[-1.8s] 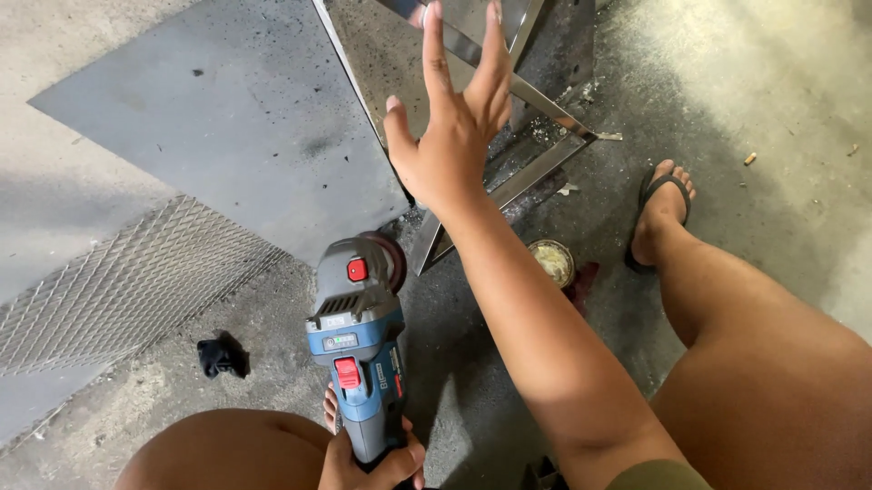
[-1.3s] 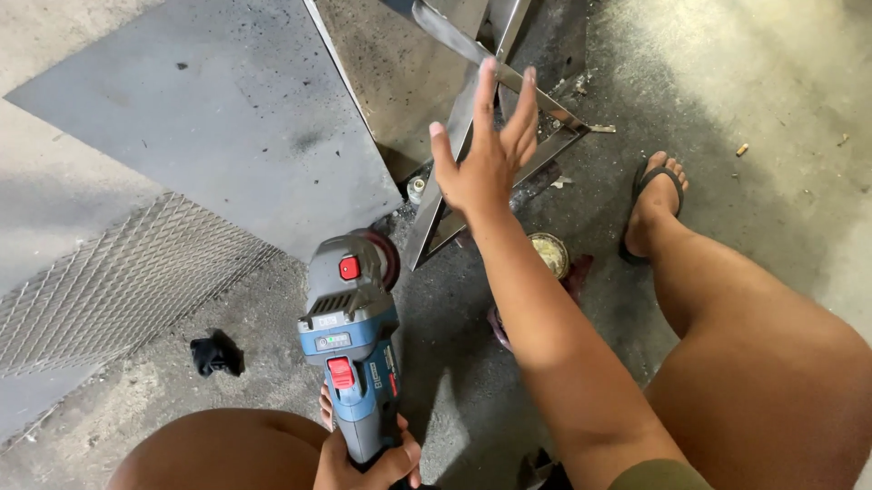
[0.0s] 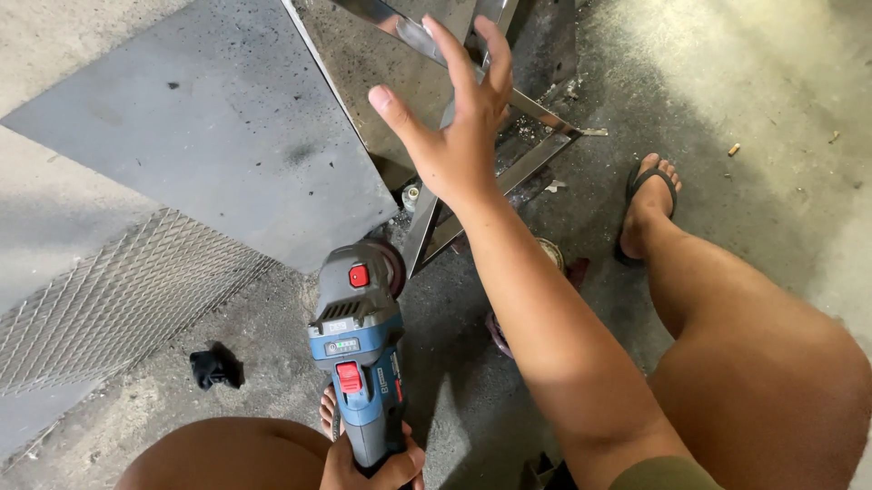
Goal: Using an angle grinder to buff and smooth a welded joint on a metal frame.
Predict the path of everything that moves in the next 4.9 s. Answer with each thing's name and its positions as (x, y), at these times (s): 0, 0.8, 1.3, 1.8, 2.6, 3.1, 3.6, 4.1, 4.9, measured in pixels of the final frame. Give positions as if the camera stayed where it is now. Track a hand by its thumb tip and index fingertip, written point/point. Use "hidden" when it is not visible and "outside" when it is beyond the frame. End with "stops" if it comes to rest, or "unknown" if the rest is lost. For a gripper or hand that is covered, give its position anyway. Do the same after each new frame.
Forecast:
maroon rag: (576, 272) (576, 272) (576, 272) (576, 272) (576, 272) (576, 272) (576, 272) (542, 296) (541, 314)
right hand: (378, 98)/(431, 30) (441, 110)/(508, 66) (395, 117)/(457, 59) (364, 96)/(444, 32) (358, 89)/(428, 28) (392, 72)/(436, 24) (586, 266)/(605, 264) (516, 325)/(519, 318) (507, 336)/(513, 337)

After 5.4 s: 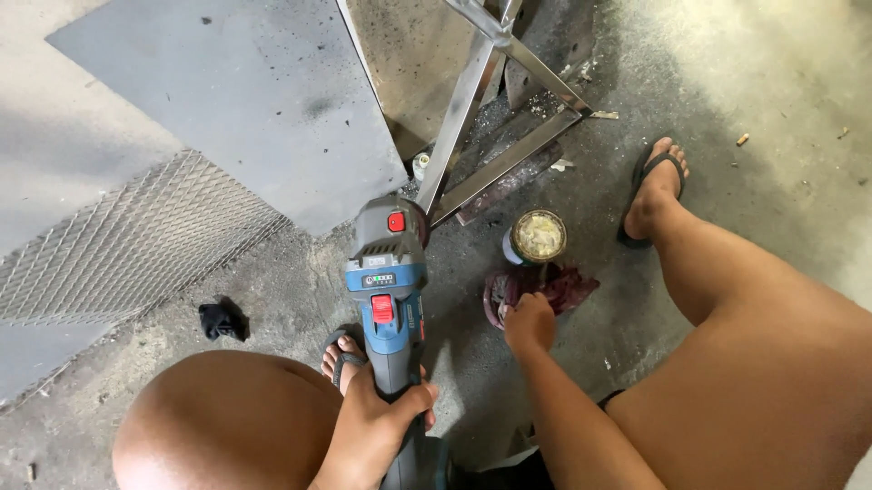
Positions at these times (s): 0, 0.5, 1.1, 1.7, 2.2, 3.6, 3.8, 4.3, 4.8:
blue and grey cordless angle grinder: (388, 284) (481, 208) (520, 132) (549, 114) (530, 131) (528, 124) (528, 116) stops
maroon rag: (556, 287) (583, 278) stops
left hand: (426, 387)/(421, 375) (481, 319)/(448, 289) (499, 227)/(465, 191) (529, 205)/(491, 169) (502, 209)/(472, 177) (500, 205)/(473, 177) (498, 203)/(470, 175) (494, 199)/(466, 169) (495, 200)/(465, 166)
right hand: (510, 306)/(517, 312) (469, 219)/(464, 207) (481, 130)/(510, 123) (508, 113)/(536, 107) (495, 121)/(520, 119) (491, 120)/(514, 114) (489, 113)/(514, 107) stops

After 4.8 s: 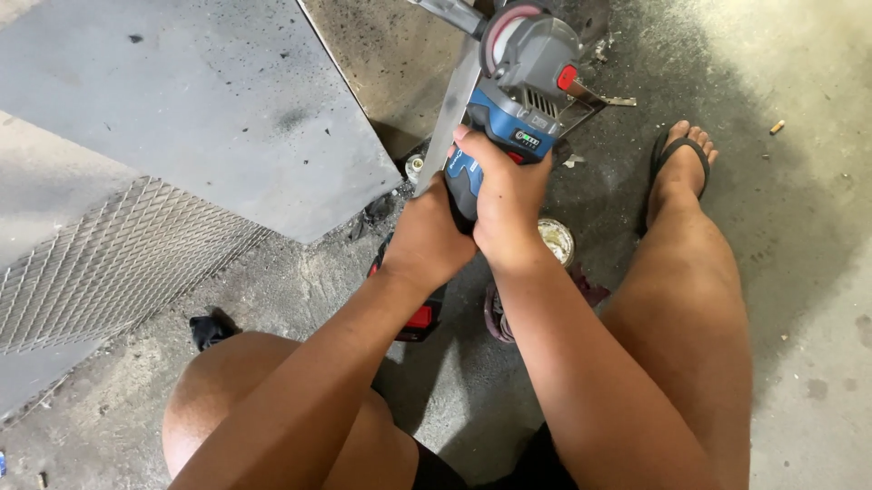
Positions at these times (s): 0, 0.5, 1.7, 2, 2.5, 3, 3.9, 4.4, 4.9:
right hand: (461, 128)/(492, 118) (459, 132)/(494, 119) (451, 145)/(482, 132) (450, 141)/(480, 130) (454, 132)/(484, 120) (461, 141)/(488, 130) (457, 137)/(485, 126) (451, 139)/(478, 126) (444, 142)/(472, 127)

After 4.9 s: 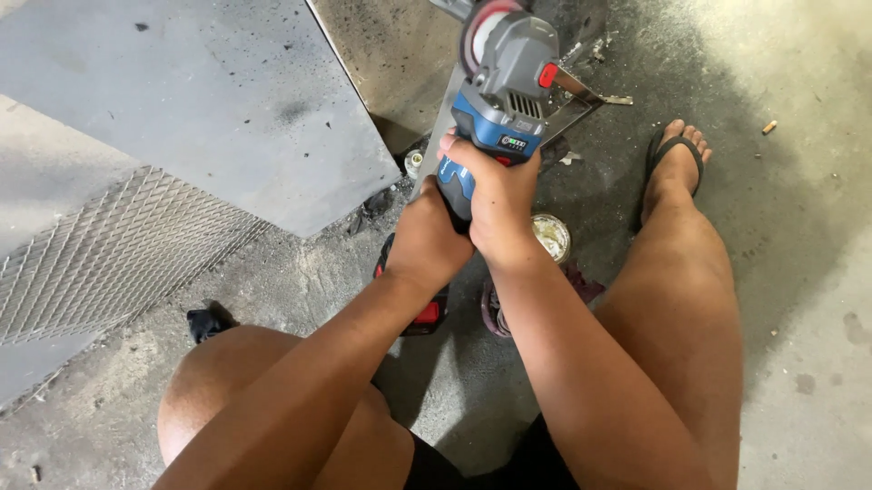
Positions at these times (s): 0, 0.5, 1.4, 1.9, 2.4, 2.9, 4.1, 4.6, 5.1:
blue and grey cordless angle grinder: (495, 132) (496, 133) (495, 130) (493, 127) (506, 124) (513, 121) (508, 128) (509, 126) (513, 122)
right hand: (445, 138)/(471, 124) (445, 139)/(476, 124) (440, 135)/(474, 120) (439, 132)/(469, 117) (455, 128)/(487, 116) (461, 126)/(491, 114) (457, 126)/(485, 120) (456, 125)/(484, 119) (462, 117)/(492, 114)

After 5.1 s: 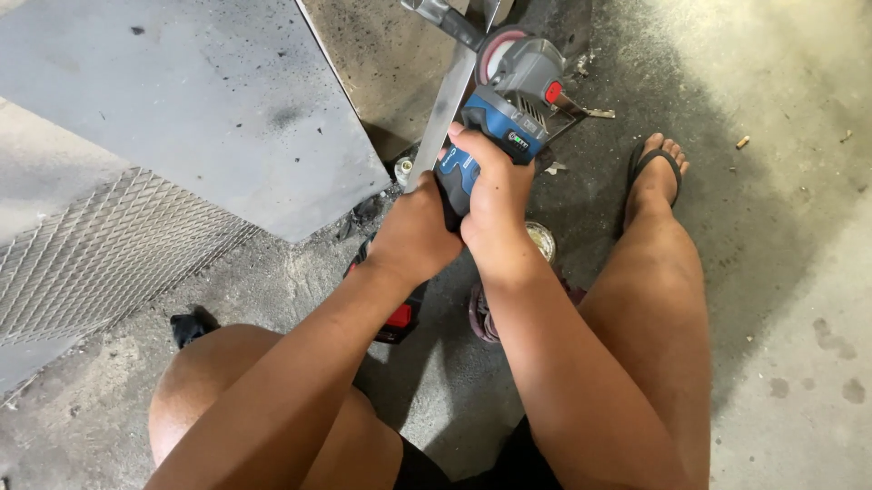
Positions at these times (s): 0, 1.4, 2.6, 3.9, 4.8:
blue and grey cordless angle grinder: (500, 131) (486, 107) (482, 105) (456, 114) (456, 129)
left hand: (451, 221)/(425, 186) (467, 224)/(437, 189) (468, 222)/(428, 180) (473, 222)/(414, 181) (458, 232)/(407, 188)
right hand: (451, 125)/(480, 122) (439, 128)/(455, 99) (423, 120)/(454, 99) (381, 140)/(427, 104) (385, 146)/(431, 115)

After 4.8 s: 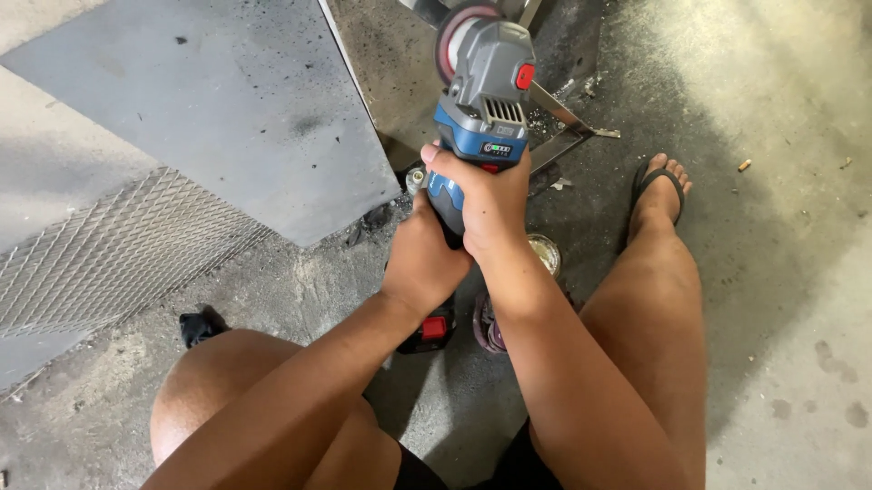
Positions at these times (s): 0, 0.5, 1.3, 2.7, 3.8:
blue and grey cordless angle grinder: (480, 140) (483, 142) (490, 152) (505, 153) (509, 147)
right hand: (417, 152)/(460, 126) (422, 152)/(463, 130) (436, 158)/(472, 142) (462, 151)/(492, 144) (461, 145)/(491, 136)

